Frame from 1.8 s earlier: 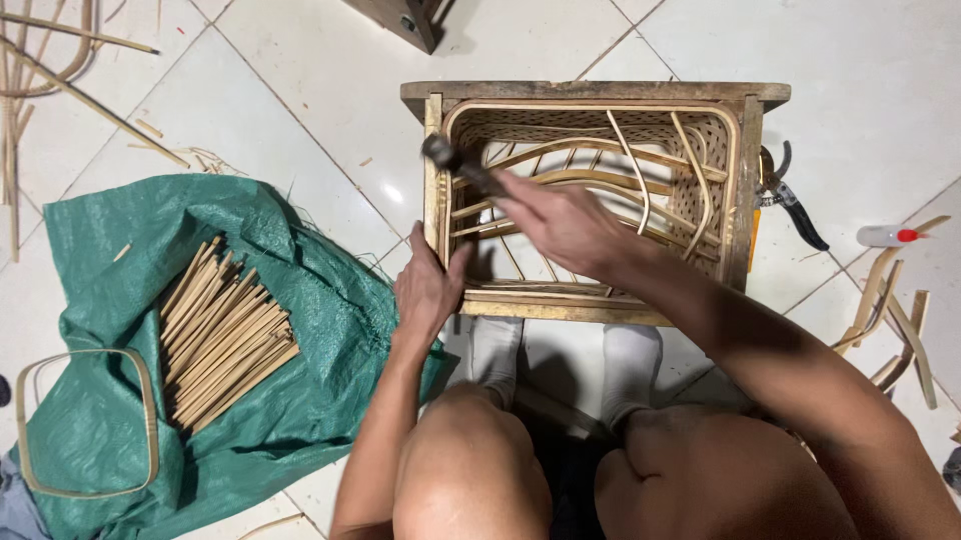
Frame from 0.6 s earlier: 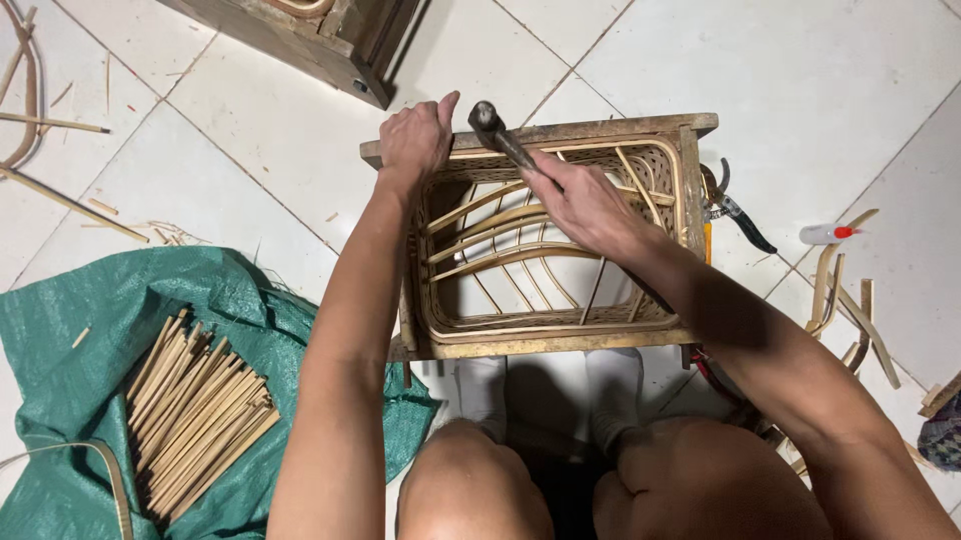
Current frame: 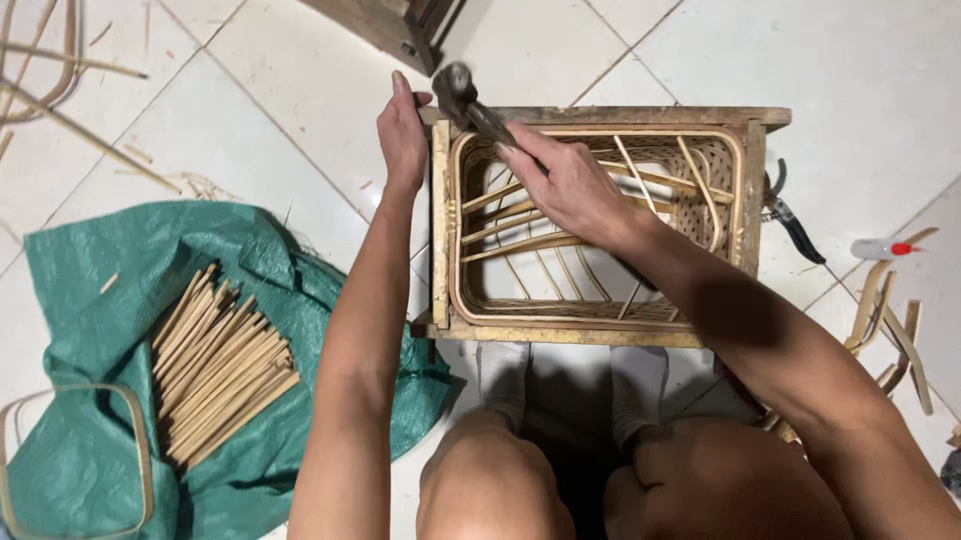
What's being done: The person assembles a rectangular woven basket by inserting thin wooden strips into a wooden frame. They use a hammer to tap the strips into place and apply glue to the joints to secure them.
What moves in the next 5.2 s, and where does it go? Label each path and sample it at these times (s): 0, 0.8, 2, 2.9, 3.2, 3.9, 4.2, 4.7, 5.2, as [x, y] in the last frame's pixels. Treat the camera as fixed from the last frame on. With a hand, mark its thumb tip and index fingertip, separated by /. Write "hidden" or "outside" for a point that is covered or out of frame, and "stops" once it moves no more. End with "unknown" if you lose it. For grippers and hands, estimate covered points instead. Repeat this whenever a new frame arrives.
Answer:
wooden frame holding a woven basket: [598, 225] [590, 230] [557, 235] [534, 215] [538, 209] [555, 207] [548, 210] [550, 207] [574, 226]
hammer: [480, 117] [812, 366] [683, 402] stops
long curved bamboo strip: hidden hidden [775, 427] [775, 427] [769, 424] outside [865, 402] [837, 354] [837, 354]
bent bamboo strip: hidden hidden hidden hidden hidden hidden hidden [797, 405] [827, 396]
left hand: [394, 87]/[426, 109] [545, 358]/[531, 316] [526, 363]/[511, 313] [436, 294]/[409, 277] [439, 291]/[412, 276] [444, 297]/[399, 261] [438, 299]/[400, 259] [445, 288]/[402, 254] [530, 378]/[526, 307]
right hand: [509, 156]/[496, 142] [789, 408]/[807, 364] [797, 413]/[807, 418] [809, 387]/[796, 394] [793, 375]/[800, 395] outside [824, 412]/[813, 416] [809, 436]/[798, 433] [764, 371]/[773, 384]

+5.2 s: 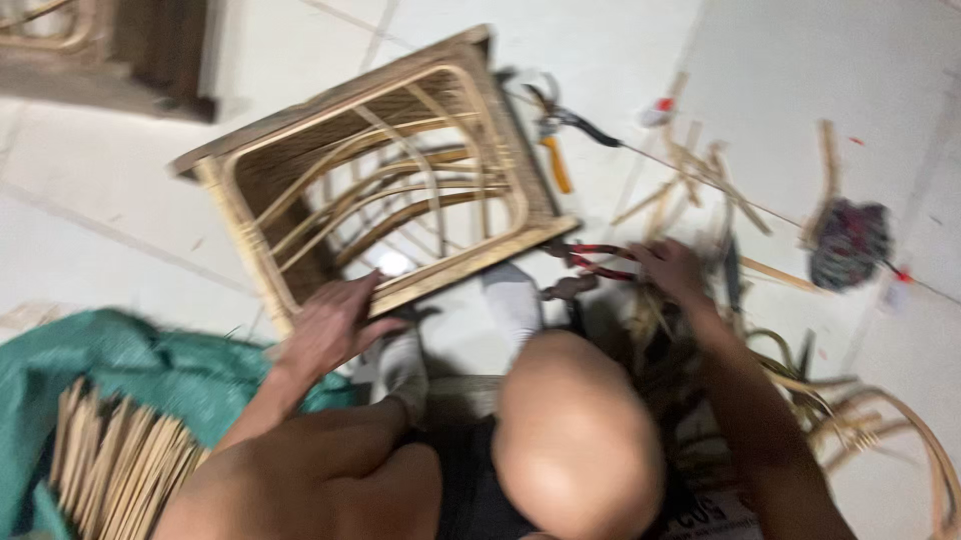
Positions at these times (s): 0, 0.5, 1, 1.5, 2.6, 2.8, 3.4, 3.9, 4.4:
wooden frame holding a woven basket: [383, 180] [388, 171] [390, 171] [388, 169] [382, 149] [391, 163] [401, 162] [396, 161] [407, 144]
bent bamboo strip: [676, 245] [688, 219] [397, 139] [397, 156] [395, 166] stops
bent bamboo strip: hidden hidden hidden hidden hidden [656, 261] [659, 262] [668, 127] [352, 130]
left hand: [402, 330]/[378, 270] [412, 294]/[393, 262] [400, 299]/[386, 276] [395, 290]/[380, 284] [349, 290]/[334, 252] [372, 315]/[348, 281] [397, 307]/[370, 277] [394, 307]/[368, 279] [390, 287]/[372, 264]
right hand: [630, 249]/[646, 257] [683, 225]/[698, 209] [362, 90]/[359, 55] [363, 118]/[357, 90] [649, 199]/[645, 191] [709, 238]/[724, 240] [666, 263]/[676, 268] [665, 142]/[676, 95] [340, 114]/[334, 89]

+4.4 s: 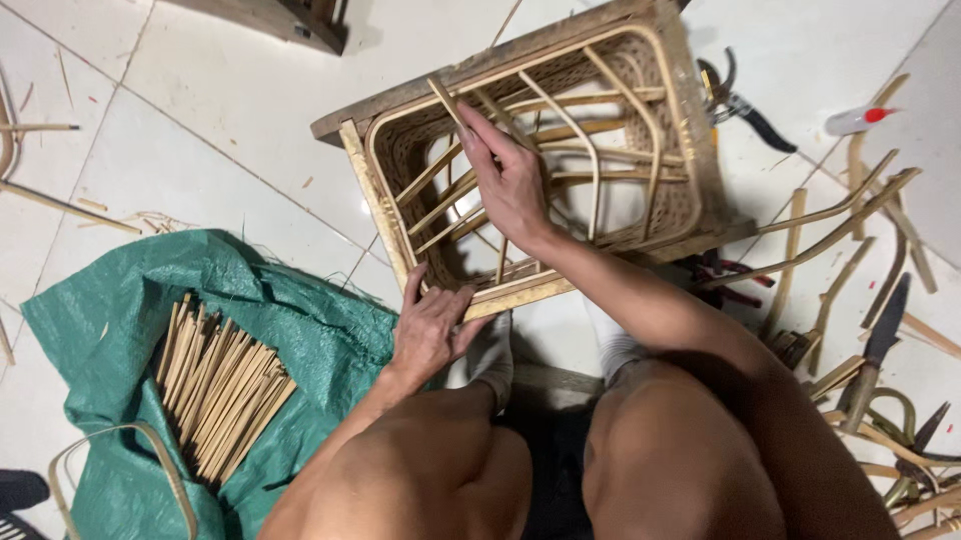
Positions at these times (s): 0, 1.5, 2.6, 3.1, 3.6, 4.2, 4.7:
wooden frame holding a woven basket: [526, 165] [521, 183] [525, 194] [522, 182] [508, 179] [509, 196] [487, 172]
bent bamboo strip: [473, 150] [444, 176] stops
wide bent bamboo strip: hidden outside outside [953, 505] [922, 460] [873, 349] [343, 152]
left hand: [483, 318]/[469, 290] [459, 338]/[450, 299] [475, 345]/[459, 313] [461, 336]/[444, 308] [457, 331]/[440, 303] [460, 343]/[439, 306] [440, 252]/[450, 239]
right hand: [467, 137]/[464, 105] [855, 348]/[847, 354] [809, 416]/[820, 419] [849, 417]/[835, 424] [835, 430]/[833, 430] [960, 289]/[953, 248] [381, 134]/[383, 63]

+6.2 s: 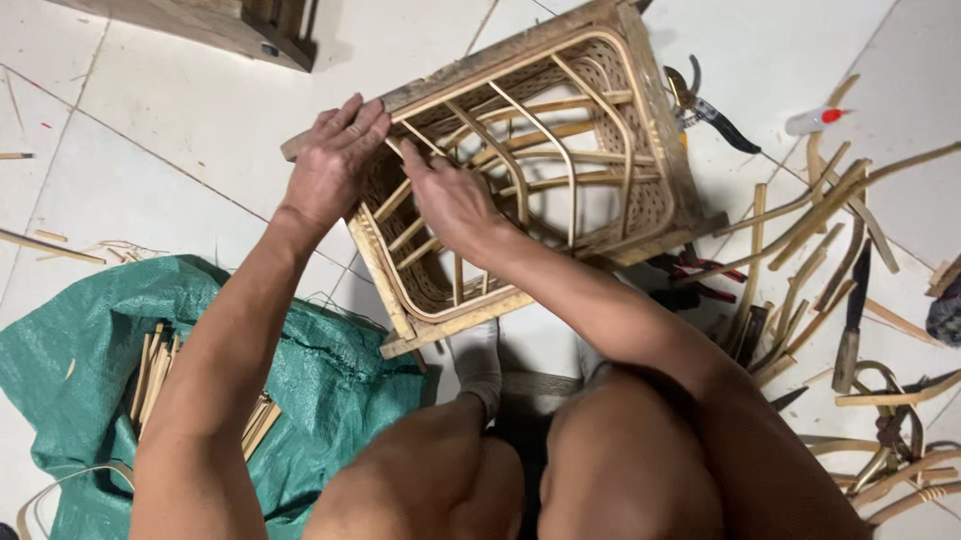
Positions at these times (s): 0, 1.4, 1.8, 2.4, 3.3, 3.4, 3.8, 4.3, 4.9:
wooden frame holding a woven basket: [503, 180] [530, 127] [468, 135] [491, 137] [494, 148] [476, 143] [507, 237] [480, 230] [468, 225]
hammer: hidden hidden hidden hidden [706, 360] [719, 350] [686, 351] [622, 382] [506, 386]
wide bent bamboo strip: [420, 187] [435, 139] stops
left hand: [361, 153]/[389, 119] [398, 175]/[331, 138] [448, 249]/[403, 216] [461, 239]/[413, 197] [497, 279]/[446, 241] [482, 283]/[429, 246] [468, 363]/[426, 321] [486, 397]/[501, 362] [405, 364]/[400, 332]
right hand: [429, 183]/[412, 140] [605, 301]/[625, 289] [568, 281]/[559, 263] [658, 255]/[651, 246] [697, 384]/[698, 370] [711, 377]/[708, 367] [703, 387]/[699, 338] [648, 401]/[632, 357] [549, 404]/[519, 362]

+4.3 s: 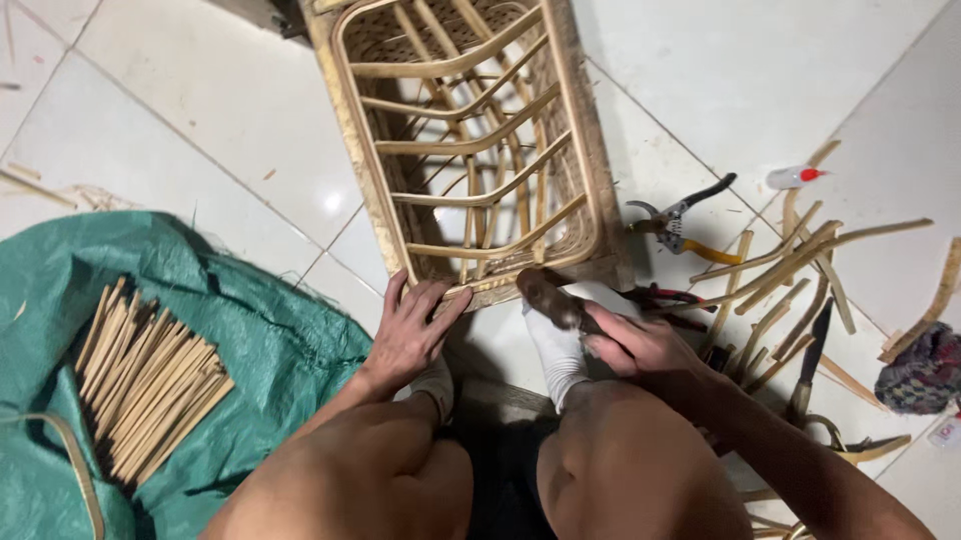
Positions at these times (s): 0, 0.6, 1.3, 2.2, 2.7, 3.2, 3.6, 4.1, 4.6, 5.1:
wooden frame holding a woven basket: [468, 135] [456, 139] [452, 148] [463, 137] [466, 142] [475, 140] [471, 132] [457, 126] [452, 112] [464, 119]
hammer: [571, 312] [472, 296] [444, 236] [624, 205] [587, 79] outside outside [361, 139] [382, 198] outside
left hand: [445, 328]/[465, 291] [374, 285]/[374, 261] [382, 288]/[371, 263] [459, 316]/[451, 276] [369, 181]/[359, 165] [385, 168]/[371, 152] [383, 186]/[364, 171] [389, 221]/[369, 203] [442, 292]/[385, 241] [424, 247]/[397, 220]
right hand: [591, 340]/[584, 299] [503, 326]/[481, 287] [482, 269]/[464, 232] [639, 230]/[625, 203] [614, 98]/[602, 89] outside/[577, 15] outside/[535, 16] [388, 143]/[371, 124] [409, 210]/[381, 181] [354, 17]/[357, 31]

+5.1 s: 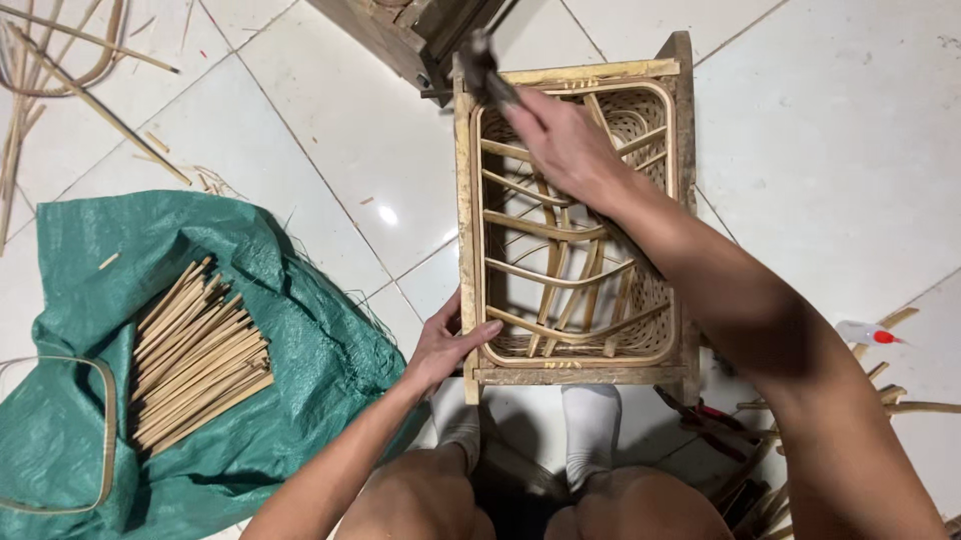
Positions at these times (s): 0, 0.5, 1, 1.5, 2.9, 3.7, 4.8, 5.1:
wooden frame holding a woven basket: [574, 225] [571, 229] [569, 223] [567, 226] [573, 217] [562, 226] [562, 231] [551, 231]
hammer: [495, 87] [585, 55] [657, 35] [702, 77] [695, 336] [634, 464] [629, 445] [629, 445]
glue bottle with red cap: [862, 333] [862, 333] [862, 333] [862, 333] [862, 333] [862, 333] [831, 261] [616, 125]
left hand: [494, 326]/[469, 284] [496, 325]/[472, 280] [491, 324]/[475, 283] [484, 321]/[471, 286] [484, 375]/[534, 355] [496, 393]/[515, 353] [442, 231]/[409, 182] [476, 116]/[444, 86]
right hand: [511, 117]/[504, 122] [598, 77]/[581, 90] [662, 68]/[646, 94] [713, 98]/[688, 114] [707, 370]/[703, 332] [620, 499]/[643, 476] [797, 267]/[826, 256] [621, 156]/[628, 118]

